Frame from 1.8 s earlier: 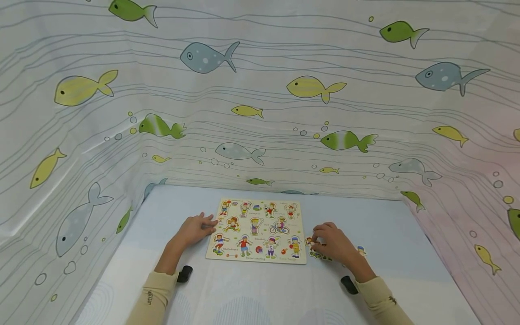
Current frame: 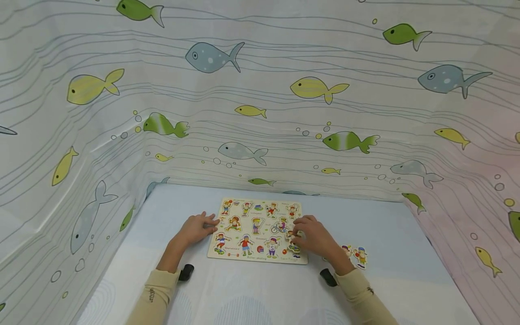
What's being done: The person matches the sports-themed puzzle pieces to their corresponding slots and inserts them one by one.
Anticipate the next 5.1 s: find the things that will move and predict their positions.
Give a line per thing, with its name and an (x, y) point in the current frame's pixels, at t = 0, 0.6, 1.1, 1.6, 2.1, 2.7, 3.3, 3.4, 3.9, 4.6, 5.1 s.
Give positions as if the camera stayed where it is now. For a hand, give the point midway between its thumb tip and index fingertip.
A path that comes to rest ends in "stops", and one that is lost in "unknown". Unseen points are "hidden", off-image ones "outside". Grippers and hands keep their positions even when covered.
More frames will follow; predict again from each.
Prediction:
skateboarder puzzle piece: (292, 244) (276, 240) (264, 242) (253, 241) (243, 242) (230, 244) (221, 244) stops
right hand: (288, 241) (271, 239) (259, 239) (248, 237) (237, 238) (223, 242) (215, 242) stops

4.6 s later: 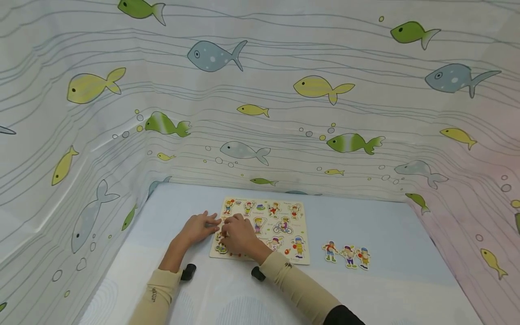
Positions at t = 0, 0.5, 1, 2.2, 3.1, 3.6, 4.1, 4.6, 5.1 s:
right hand: (216, 241) (216, 243) (220, 241) (244, 243) (273, 243) (285, 243) (300, 245) (312, 248) (322, 252)

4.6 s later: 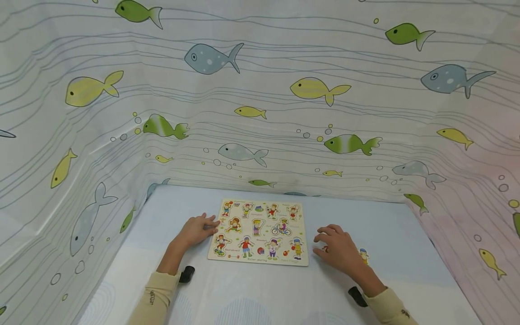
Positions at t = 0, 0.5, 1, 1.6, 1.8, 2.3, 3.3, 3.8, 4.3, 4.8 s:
red-shirted skater puzzle piece: (328, 252) (328, 252) (329, 252) (328, 253) (328, 252) (323, 249) (304, 245) (293, 246) (279, 245) (266, 244)
right hand: (310, 249) (320, 253) (326, 254) (325, 254) (326, 252) (322, 250) (300, 245) (289, 246) (276, 245) (263, 242)

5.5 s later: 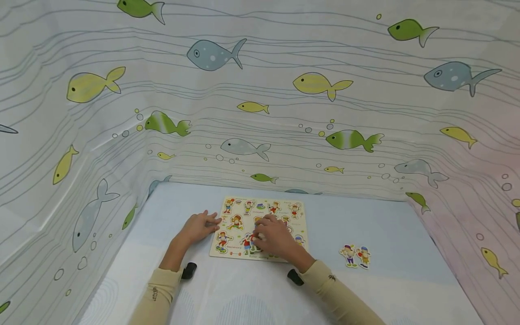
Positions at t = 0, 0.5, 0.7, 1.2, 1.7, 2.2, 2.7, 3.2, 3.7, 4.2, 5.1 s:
right hand: (249, 241) (243, 244) (242, 244) (242, 245) (248, 242) (256, 240) (269, 238) (287, 240) (297, 241) (305, 241) (319, 247)

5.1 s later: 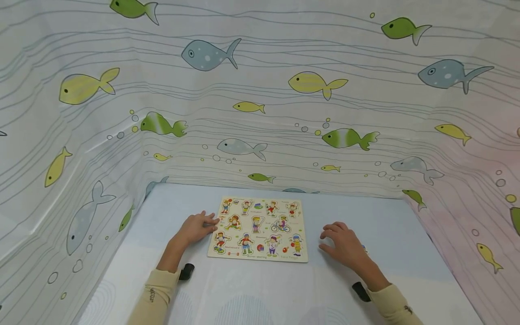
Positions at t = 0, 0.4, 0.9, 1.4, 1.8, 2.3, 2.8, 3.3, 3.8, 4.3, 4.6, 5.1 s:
purple-capped child puzzle piece: (346, 252) (346, 252) (346, 252) (346, 252) (345, 252) (344, 253) (338, 251) (328, 247) (312, 244) (301, 243) (296, 244) (284, 243)
right hand: (317, 246) (325, 248) (334, 252) (339, 256) (342, 255) (343, 255) (337, 252) (324, 248) (308, 245) (296, 244) (290, 244) (278, 244)

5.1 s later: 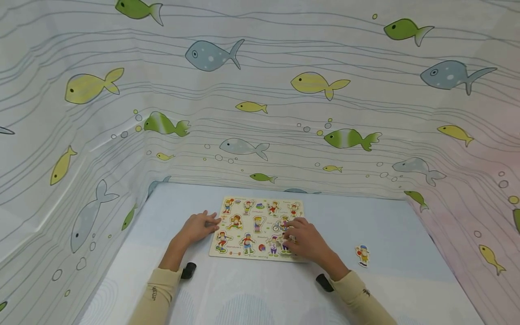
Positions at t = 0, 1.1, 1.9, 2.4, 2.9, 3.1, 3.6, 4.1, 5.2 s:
purple-capped child puzzle piece: (285, 243) (275, 246) stops
right hand: (279, 243) (268, 246) (279, 243) (294, 244) (309, 243) (314, 243) (330, 245) (346, 249) (359, 256)

